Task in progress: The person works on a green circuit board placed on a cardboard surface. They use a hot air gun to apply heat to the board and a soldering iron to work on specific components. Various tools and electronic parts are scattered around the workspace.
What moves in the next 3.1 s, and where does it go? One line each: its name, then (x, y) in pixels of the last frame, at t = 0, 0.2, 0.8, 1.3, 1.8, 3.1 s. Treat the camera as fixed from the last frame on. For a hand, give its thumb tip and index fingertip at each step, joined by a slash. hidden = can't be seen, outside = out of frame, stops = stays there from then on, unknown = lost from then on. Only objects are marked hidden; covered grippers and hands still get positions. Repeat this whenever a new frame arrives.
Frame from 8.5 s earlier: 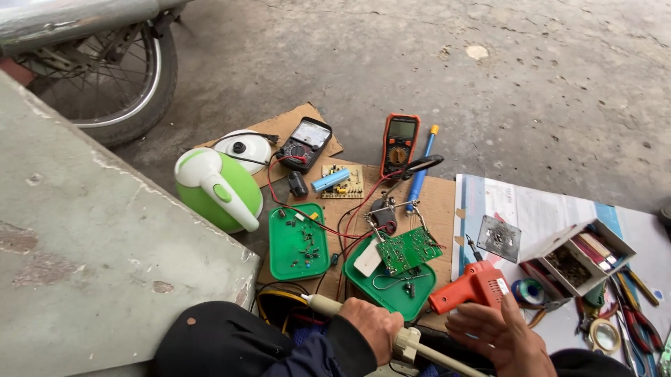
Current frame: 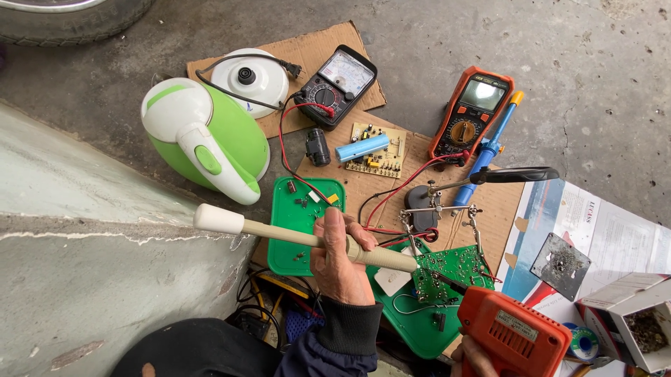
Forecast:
beige desoldering pump: (309, 240) (309, 243) (309, 245) (309, 244) (312, 243) (293, 243)
orange soldering gun: hidden (513, 331) (514, 330) (514, 328) (547, 341) outside

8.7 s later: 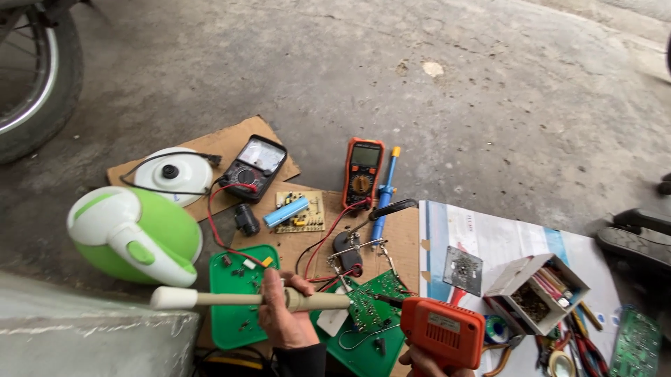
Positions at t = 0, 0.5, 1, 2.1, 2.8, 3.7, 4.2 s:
left hand: (271, 272)/(288, 279) (271, 276)/(290, 285) (274, 275)/(295, 290) (273, 277)/(295, 291) (270, 278)/(292, 289) (266, 278)/(288, 286) (272, 272)/(287, 297)

